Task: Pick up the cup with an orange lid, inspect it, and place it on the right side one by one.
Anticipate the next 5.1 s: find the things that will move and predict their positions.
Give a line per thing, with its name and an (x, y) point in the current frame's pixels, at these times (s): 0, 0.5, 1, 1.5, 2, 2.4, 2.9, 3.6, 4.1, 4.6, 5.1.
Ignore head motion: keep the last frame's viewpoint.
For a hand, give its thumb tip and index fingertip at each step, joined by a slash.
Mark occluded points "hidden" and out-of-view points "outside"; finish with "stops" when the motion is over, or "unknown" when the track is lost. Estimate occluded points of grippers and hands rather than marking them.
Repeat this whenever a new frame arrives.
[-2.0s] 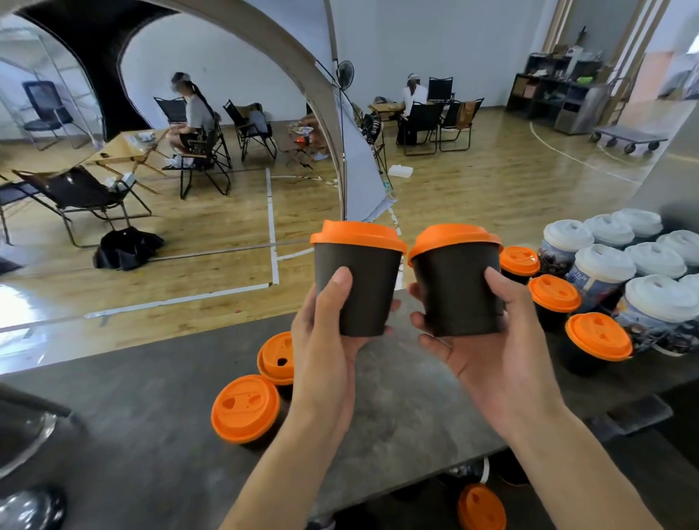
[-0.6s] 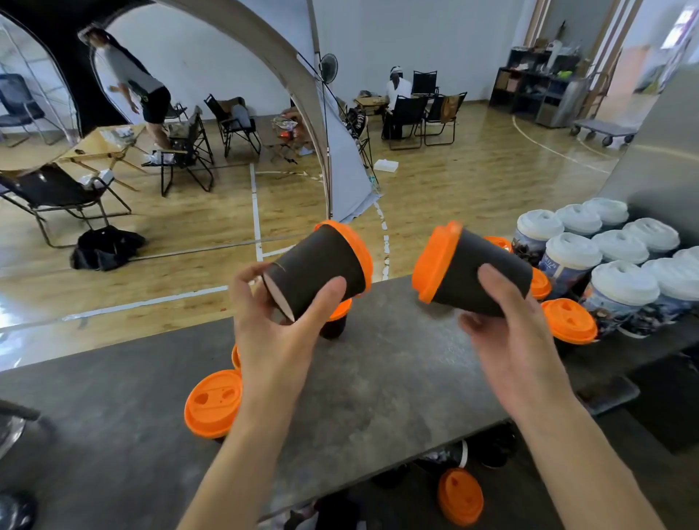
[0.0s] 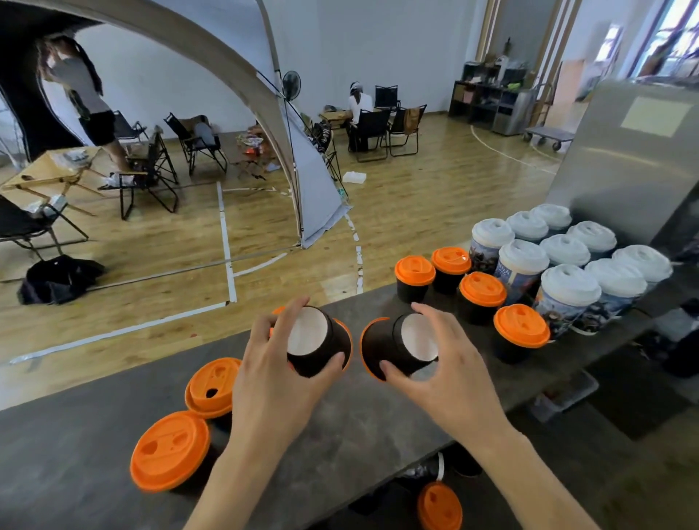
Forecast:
black paper cup with orange lid: (319, 341) (370, 349) (416, 322) (441, 303) stops
black paper cup with orange lid: (398, 345) (459, 363) (473, 366) (467, 353) (469, 347) stops
black cup with shiny orange lid: (177, 456) (177, 456) (177, 456) (177, 456) (177, 456) (177, 456) (206, 476) (347, 398) (345, 392) (354, 391) (353, 391)
left hand: (343, 357)/(309, 293) (380, 344)/(358, 344) (440, 341)/(413, 311) (463, 316)/(435, 292) (406, 357)/(395, 333) (272, 386)/(257, 367) (236, 483)/(185, 436) (311, 385)/(325, 369) (314, 364)/(332, 362) (318, 366)/(339, 364) (317, 364)/(340, 362)
right hand: (381, 367)/(408, 304) (450, 381)/(461, 363) (448, 387)/(480, 350) (445, 371)/(476, 338) (445, 411)/(471, 385) (319, 439)/(320, 416) (281, 463)/(272, 428) (322, 434)/(345, 380) (319, 422)/(343, 372) (325, 423)/(348, 366) (322, 427)/(346, 363)

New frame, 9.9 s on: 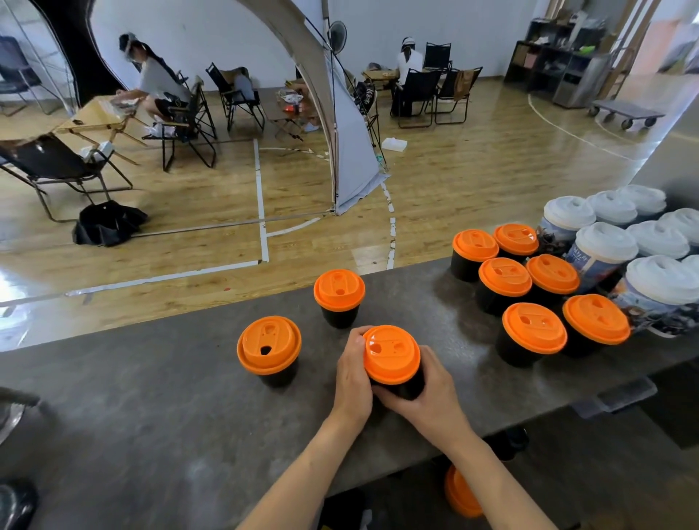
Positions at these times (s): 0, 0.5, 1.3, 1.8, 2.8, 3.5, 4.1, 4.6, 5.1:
black cup with shiny orange lid: (393, 362) (405, 340) stops
glossy black cup with open-spout orange lid: (271, 351) (271, 351) (314, 392) (316, 395) (309, 400) (320, 398) (315, 401) (314, 398) (314, 393)
left hand: (361, 333)/(385, 337) (325, 338)/(304, 314) (282, 384)/(296, 357) (286, 368)/(315, 357) (276, 364)/(315, 362) (291, 370)/(315, 360) (283, 367)/(314, 357) (287, 368)/(314, 364) (283, 361)/(322, 360)
right hand: (371, 392)/(393, 347) (395, 383)/(431, 358) (302, 424)/(332, 363) (301, 422)/(325, 367) (298, 427)/(318, 372) (294, 436)/(324, 367) (298, 428)/(321, 365) (300, 426)/(318, 368) (301, 422)/(320, 370)

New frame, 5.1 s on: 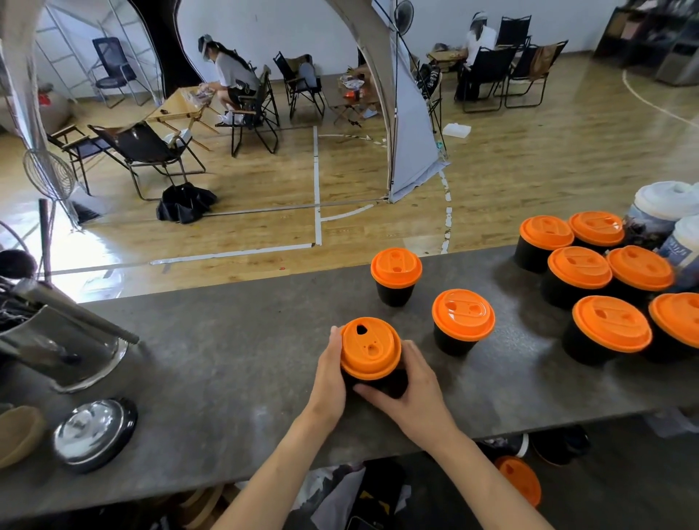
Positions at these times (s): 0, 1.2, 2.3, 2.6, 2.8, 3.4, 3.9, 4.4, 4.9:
right hand: (354, 385)/(375, 340) (357, 383)/(383, 327) (351, 388)/(377, 337) (354, 387)/(382, 328) (352, 393)/(379, 341) (354, 385)/(376, 333) (355, 386)/(386, 323) (355, 383)/(378, 336) (358, 379)/(378, 332)

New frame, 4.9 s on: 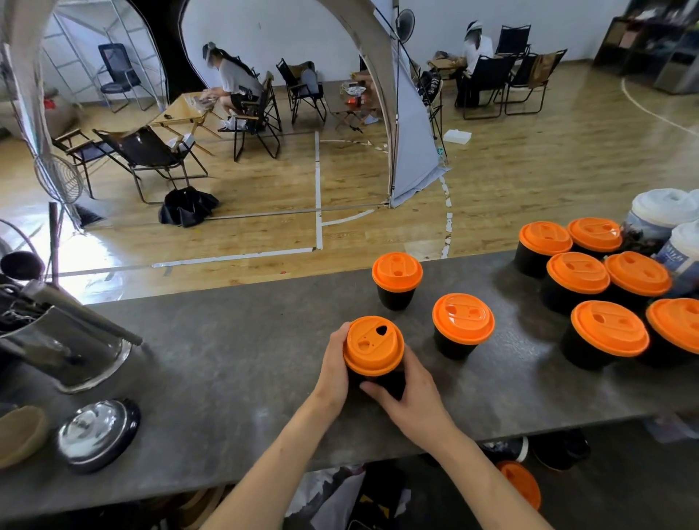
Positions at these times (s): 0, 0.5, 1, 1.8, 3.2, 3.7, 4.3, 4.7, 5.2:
glossy black cup with open-spout orange lid: (375, 355) (378, 354) (378, 357) (372, 350) outside outside outside outside outside
left hand: (350, 325)/(381, 336) (353, 323)/(384, 336) (354, 321)/(382, 333) (343, 310)/(372, 328) outside outside outside outside outside
right hand: (360, 382)/(379, 335) (361, 381)/(383, 337) (359, 382)/(382, 336) (365, 374)/(387, 348) outside/(345, 58) outside outside outside outside/(380, 48)

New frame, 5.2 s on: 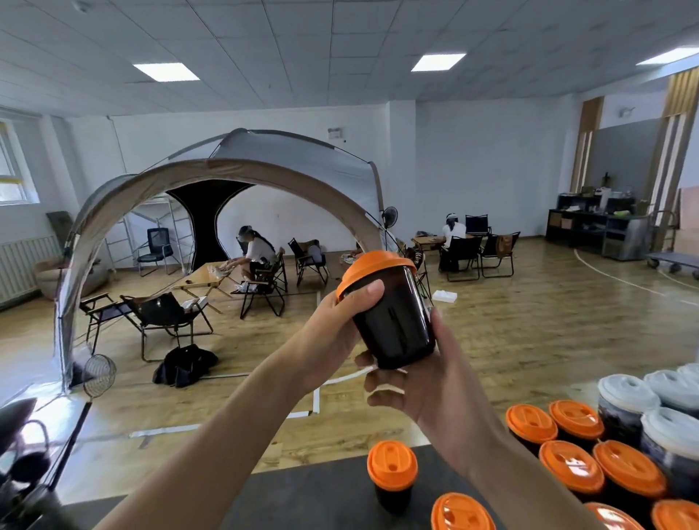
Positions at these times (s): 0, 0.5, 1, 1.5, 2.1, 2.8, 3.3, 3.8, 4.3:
glossy black cup with open-spout orange lid: (387, 308) (366, 351) (313, 492) stops
black cup with orange lid: (392, 475) (392, 475) (386, 473) outside outside outside outside stops
left hand: (394, 292)/(403, 291) (373, 348)/(366, 323) (340, 513)/(310, 456) (334, 529)/(288, 461) outside/(280, 497) outside outside outside outside
right hand: (428, 306)/(358, 330) (403, 346)/(356, 369) (376, 502)/(391, 435) outside/(363, 491) outside/(369, 522) outside outside outside outside

